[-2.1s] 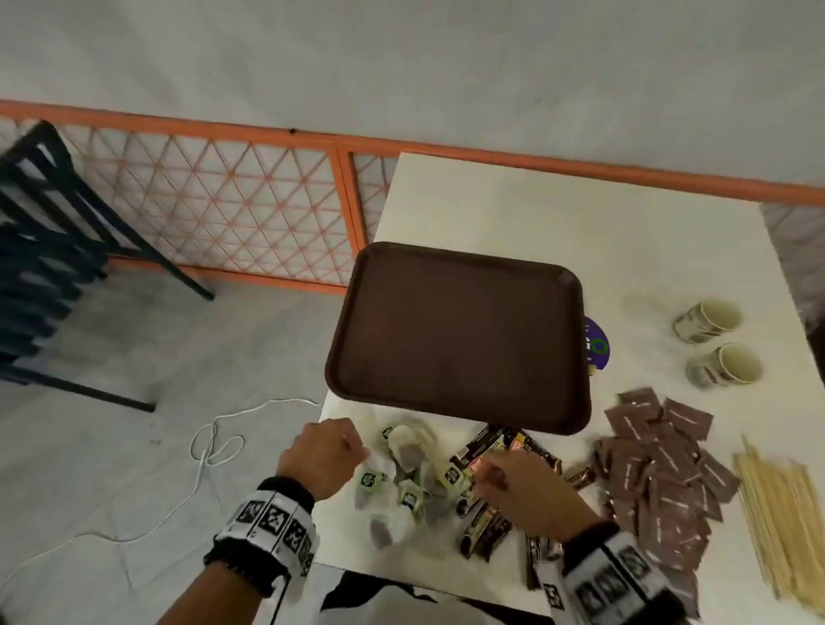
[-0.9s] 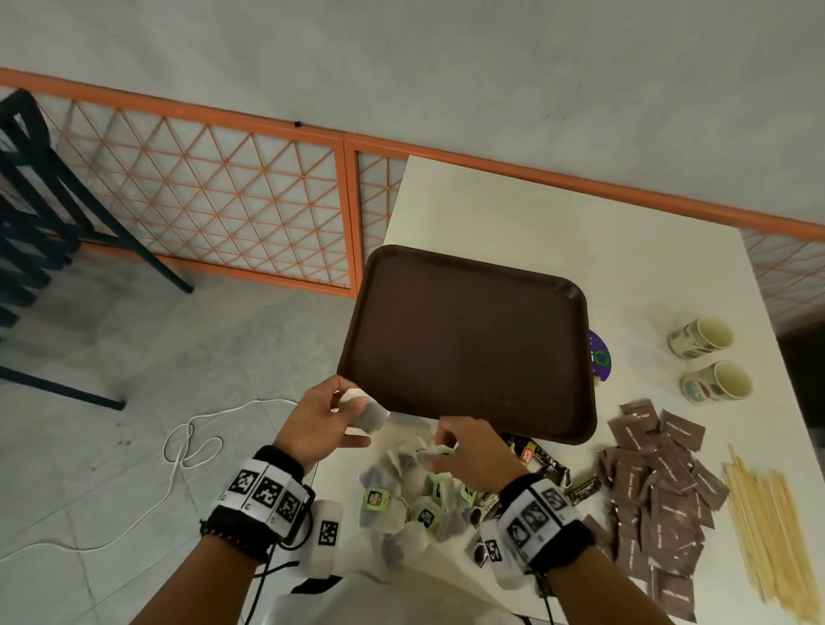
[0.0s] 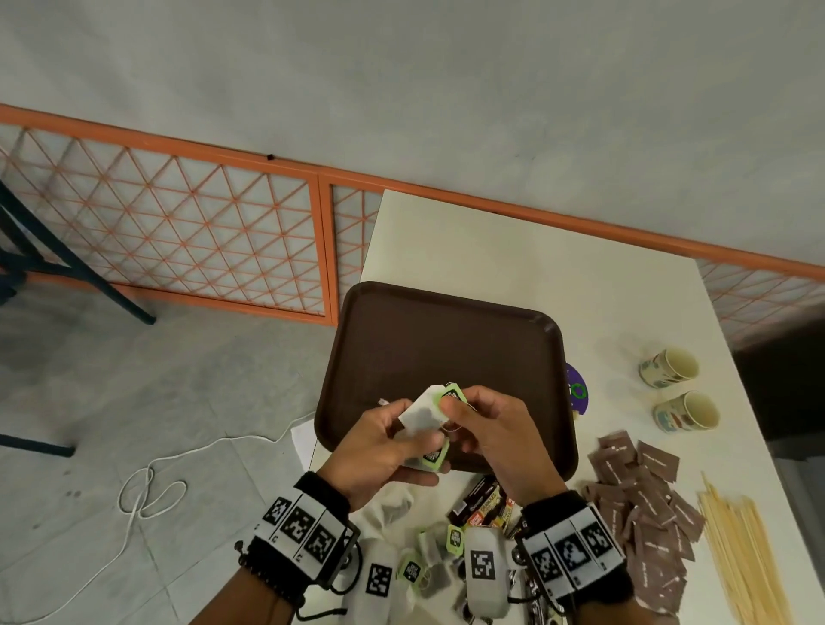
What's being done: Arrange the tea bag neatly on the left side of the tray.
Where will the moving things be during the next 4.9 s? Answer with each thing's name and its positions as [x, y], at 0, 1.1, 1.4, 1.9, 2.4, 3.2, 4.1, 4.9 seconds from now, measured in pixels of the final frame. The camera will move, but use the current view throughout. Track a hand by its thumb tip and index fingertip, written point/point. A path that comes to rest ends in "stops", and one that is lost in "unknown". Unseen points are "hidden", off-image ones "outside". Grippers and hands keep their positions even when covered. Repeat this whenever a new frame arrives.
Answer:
white tea bag with green tag: [427, 408] [437, 356] [367, 320] [364, 309] stops
white tea bag with green tag: hidden hidden [368, 381] [366, 379] [391, 385] [471, 407] [434, 440] [436, 421]
white tea bag with green tag: [427, 451] [396, 390] [361, 431] [346, 421] [328, 294] [413, 432] [367, 455] [392, 468]
left hand: [445, 434]/[444, 420] [412, 370]/[418, 370] [365, 428]/[385, 418] [350, 418]/[364, 394] [351, 290]/[372, 273] [430, 396]/[424, 388] [415, 408]/[431, 448] [431, 427]/[430, 430]
right hand: [446, 399]/[440, 407] [444, 351]/[438, 356] [367, 318]/[373, 320] [379, 312]/[380, 308] [373, 400]/[366, 409] [471, 393]/[467, 407] [429, 426]/[410, 435] [443, 411]/[434, 405]

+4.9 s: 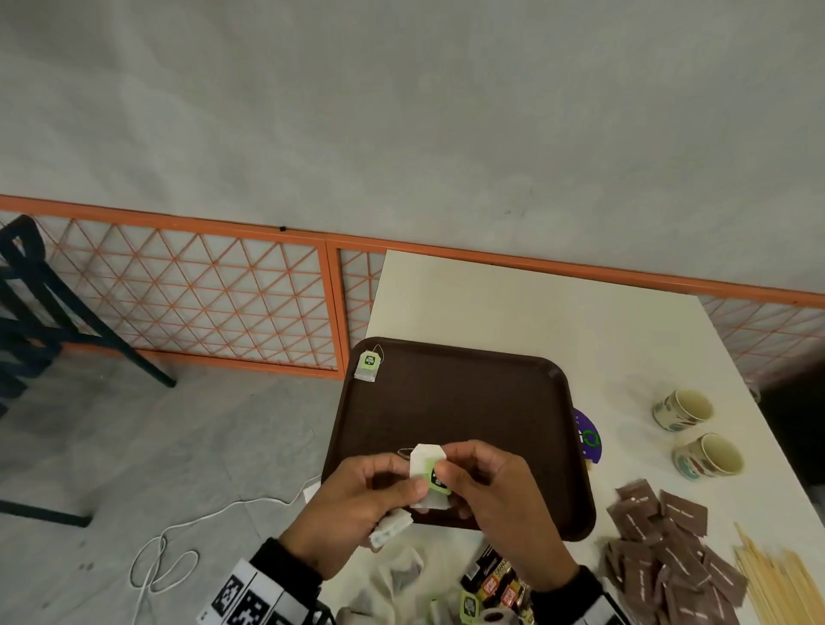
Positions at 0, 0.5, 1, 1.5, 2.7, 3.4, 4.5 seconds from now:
white tea bag with green tag: [429, 475] [412, 469] [389, 398] [389, 361] stops
white tea bag with green tag: [391, 527] [375, 502] [341, 443] [346, 413] [386, 411] [376, 407] [355, 369]
left hand: [427, 482]/[428, 485] [402, 466]/[413, 474] [351, 424]/[362, 437] [362, 404]/[362, 397] [391, 415]/[390, 386] [385, 417]/[393, 407] [334, 427]/[333, 427]
right hand: [440, 465]/[431, 459] [422, 456]/[421, 455] [393, 401]/[395, 406] [393, 362]/[402, 361] [394, 418]/[392, 407] [392, 417]/[392, 408] [364, 384]/[369, 383]

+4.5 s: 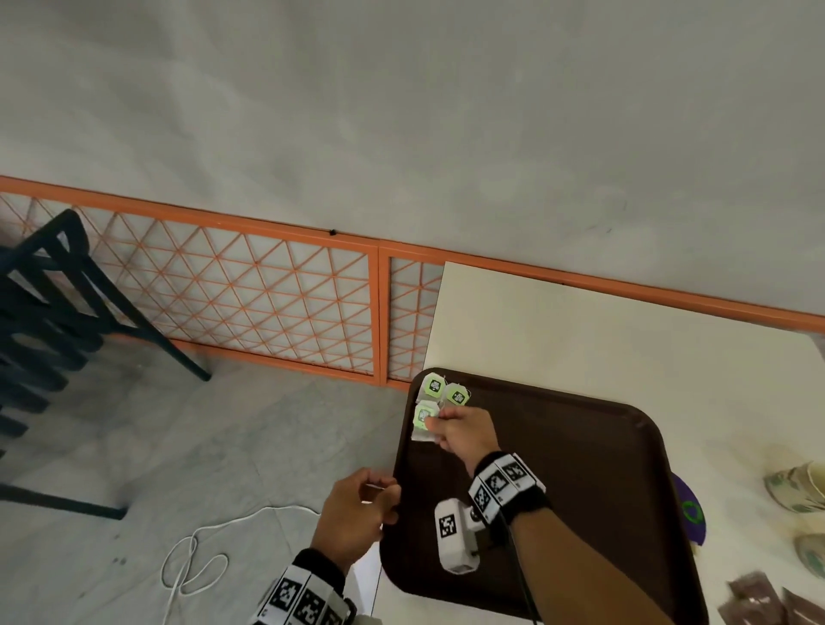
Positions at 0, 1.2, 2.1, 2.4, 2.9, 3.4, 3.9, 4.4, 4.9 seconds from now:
left hand: [398, 486]/[396, 485] outside outside outside/[592, 620] [557, 559]/[594, 596] outside/[598, 613] [601, 571]/outside outside outside
right hand: [425, 427]/[433, 428] outside outside [611, 617]/[579, 610] outside outside/[708, 620] outside/[731, 610] outside/[577, 561] outside

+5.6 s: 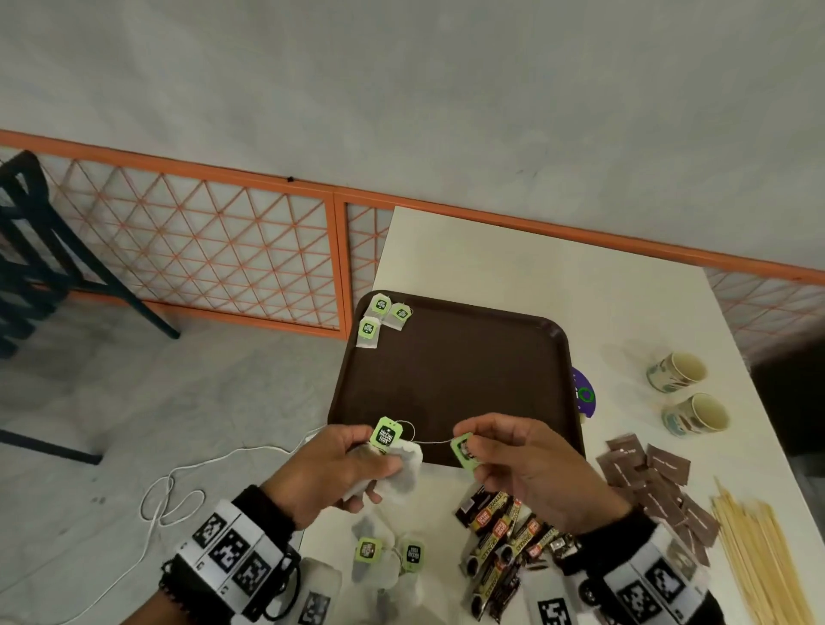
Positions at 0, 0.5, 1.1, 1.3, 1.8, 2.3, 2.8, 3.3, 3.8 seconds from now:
white tea bag with green tag: [401, 468] [418, 459] [419, 389] [401, 340] [388, 334] stops
white tea bag with green tag: [367, 466] [382, 467] [329, 416] [318, 425] [326, 424] [347, 402] [443, 389] [451, 372] [436, 407]
white tea bag with string: hidden hidden hidden hidden hidden hidden [413, 426] [418, 421] [400, 451]
left hand: [403, 458]/[401, 459] [414, 445]/[417, 446] [342, 390]/[351, 397] [335, 399]/[340, 411] [344, 397]/[347, 407] [357, 374]/[368, 380] [438, 405]/[443, 407] [447, 402]/[449, 402] [429, 433]/[432, 437]
right hand: [469, 445]/[452, 436] [427, 445]/[428, 438] [423, 386]/[423, 391] [402, 343]/[406, 344] [390, 335]/[400, 338] [370, 337]/[365, 351] [478, 330]/[468, 342] [488, 364]/[479, 378] [445, 391]/[444, 405]

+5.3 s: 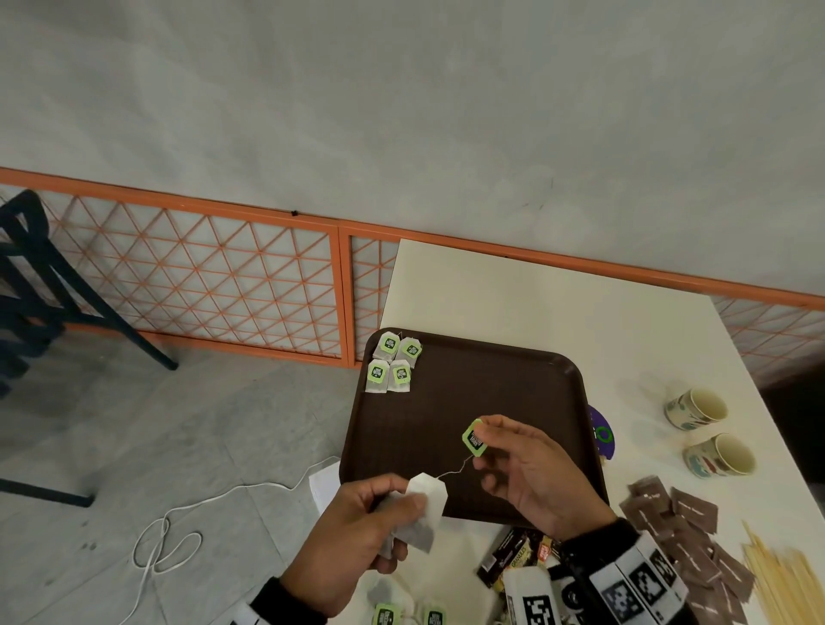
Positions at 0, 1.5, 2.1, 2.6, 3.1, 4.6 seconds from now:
white tea bag with green tag: [423, 508] [376, 401] [373, 431] [369, 467] [369, 467] [428, 476]
white tea bag with string: [389, 523] [325, 488] [352, 451] [341, 453] [274, 509] [361, 491]
left hand: [427, 497]/[428, 505] [331, 480]/[339, 461] [362, 452]/[374, 415] [353, 448]/[371, 433] [299, 493]/[307, 507] [409, 487]/[407, 483]
right hand: [475, 429]/[468, 427] [376, 402]/[384, 401] [378, 461]/[351, 457] [436, 461]/[428, 461] [390, 463]/[388, 458] [437, 477]/[439, 472]

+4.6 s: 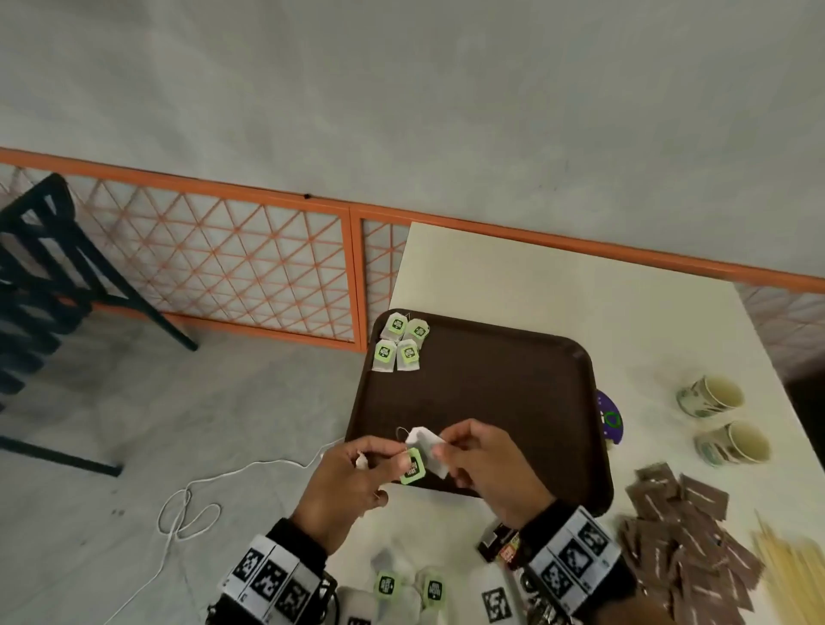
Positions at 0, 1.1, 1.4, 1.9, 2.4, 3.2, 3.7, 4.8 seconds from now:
white tea bag with green tag: [429, 451] [394, 387] [381, 381] stops
white tea bag with string: [362, 461] [326, 414] [328, 412] [333, 409] [337, 405] [444, 414] [405, 382] [405, 389]
left hand: [409, 459]/[408, 456] [364, 405]/[361, 406] [343, 427]/[340, 431] [335, 416]/[334, 428] [336, 395]/[348, 381] [441, 422]/[440, 402] [364, 449]/[364, 452] outside/[403, 582]
right hand: [437, 452]/[440, 448] [395, 387]/[398, 387] [382, 379]/[389, 382] [411, 356]/[420, 360] [400, 365]/[405, 374] [454, 414]/[448, 414] [408, 389]/[413, 387] [439, 590]/[425, 561]

